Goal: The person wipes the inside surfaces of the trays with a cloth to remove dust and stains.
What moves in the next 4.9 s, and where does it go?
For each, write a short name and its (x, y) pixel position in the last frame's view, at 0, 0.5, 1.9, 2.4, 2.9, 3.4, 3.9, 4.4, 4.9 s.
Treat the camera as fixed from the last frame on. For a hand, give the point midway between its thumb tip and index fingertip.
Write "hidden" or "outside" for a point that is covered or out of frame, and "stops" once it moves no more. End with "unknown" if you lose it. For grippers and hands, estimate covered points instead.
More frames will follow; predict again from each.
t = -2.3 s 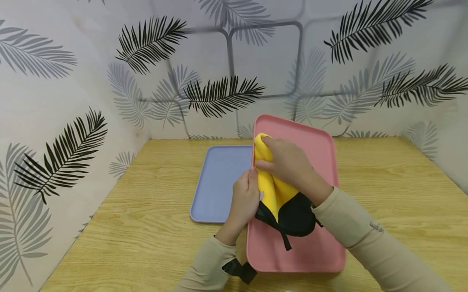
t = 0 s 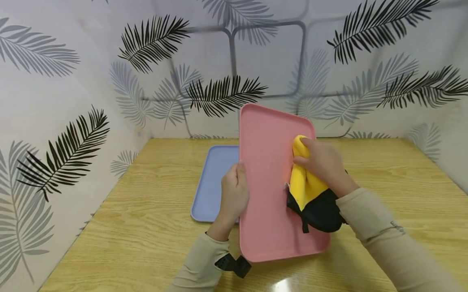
yellow and black cloth: (313, 187) (291, 190) (290, 191) (313, 186) (325, 186) (311, 191) (294, 195) (275, 206) (278, 203)
right hand: (294, 149) (272, 151) (269, 153) (289, 151) (302, 153) (294, 152) (276, 156) (254, 167) (256, 164)

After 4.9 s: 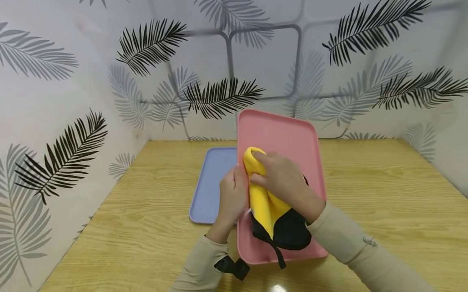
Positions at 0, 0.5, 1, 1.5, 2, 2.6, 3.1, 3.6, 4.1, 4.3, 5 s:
pink tray: (280, 187) (275, 185) (267, 181) (267, 180) (267, 181) (268, 181) (270, 182) (274, 182) (272, 177) (267, 175) (262, 173)
yellow and black cloth: (275, 203) (295, 193) (312, 194) (309, 196) (300, 199) (283, 204) (270, 208) (266, 211) (277, 205) (290, 201) (315, 200)
left hand: (242, 171) (237, 171) (232, 168) (232, 167) (234, 168) (235, 169) (239, 169) (240, 168) (235, 168) (232, 167) (231, 166)
right hand: (253, 165) (276, 158) (292, 161) (292, 162) (285, 163) (267, 167) (251, 168) (244, 172) (257, 167) (269, 163) (292, 164)

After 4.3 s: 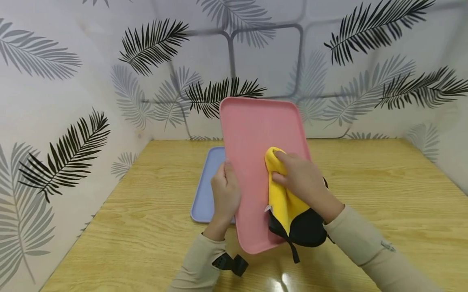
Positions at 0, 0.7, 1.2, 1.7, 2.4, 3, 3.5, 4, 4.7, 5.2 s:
pink tray: (268, 174) (264, 173) (262, 173) (264, 173) (269, 174) (273, 175) (272, 174) (264, 173) (258, 169) (258, 170)
yellow and black cloth: (292, 200) (316, 200) (311, 203) (296, 208) (272, 217) (267, 221) (276, 218) (291, 216) (311, 210) (299, 215)
right hand: (271, 162) (293, 164) (292, 164) (278, 170) (250, 178) (245, 182) (255, 176) (273, 174) (292, 171) (281, 175)

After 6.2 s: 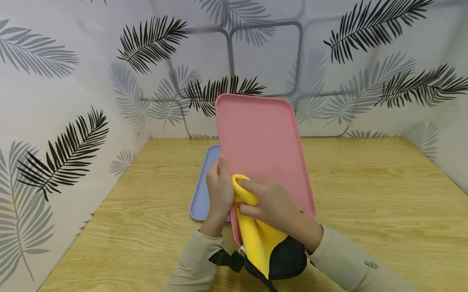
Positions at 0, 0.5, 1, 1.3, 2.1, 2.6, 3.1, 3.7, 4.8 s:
pink tray: (265, 168) (265, 168) (259, 164) (260, 165) (256, 162) (253, 162) (250, 165) (249, 165) (265, 161)
yellow and black cloth: (266, 233) (267, 238) (265, 246) (266, 247) (270, 237) (283, 228) (299, 223) (310, 219) (310, 197)
left hand: (227, 163) (224, 163) (220, 162) (220, 162) (217, 160) (214, 160) (214, 160) (216, 160) (234, 154)
right hand: (239, 192) (238, 198) (236, 207) (236, 209) (247, 196) (262, 189) (279, 181) (290, 181) (300, 159)

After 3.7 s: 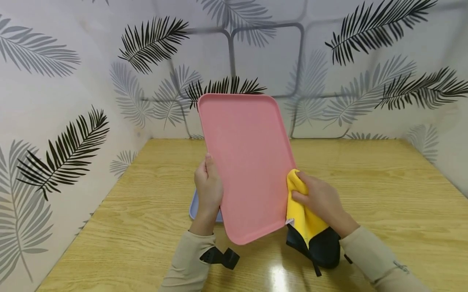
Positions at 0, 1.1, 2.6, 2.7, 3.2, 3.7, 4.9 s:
pink tray: (250, 165) (265, 162) (290, 165) (290, 165) (298, 167) (302, 167) (312, 173)
yellow and black cloth: (310, 221) (311, 198) (304, 211) (305, 211) (304, 214) (303, 215) (323, 230)
left hand: (216, 161) (235, 155) (262, 153) (263, 153) (269, 158) (273, 164) (277, 171)
right hand: (290, 182) (301, 161) (290, 172) (290, 173) (289, 175) (288, 176) (300, 186)

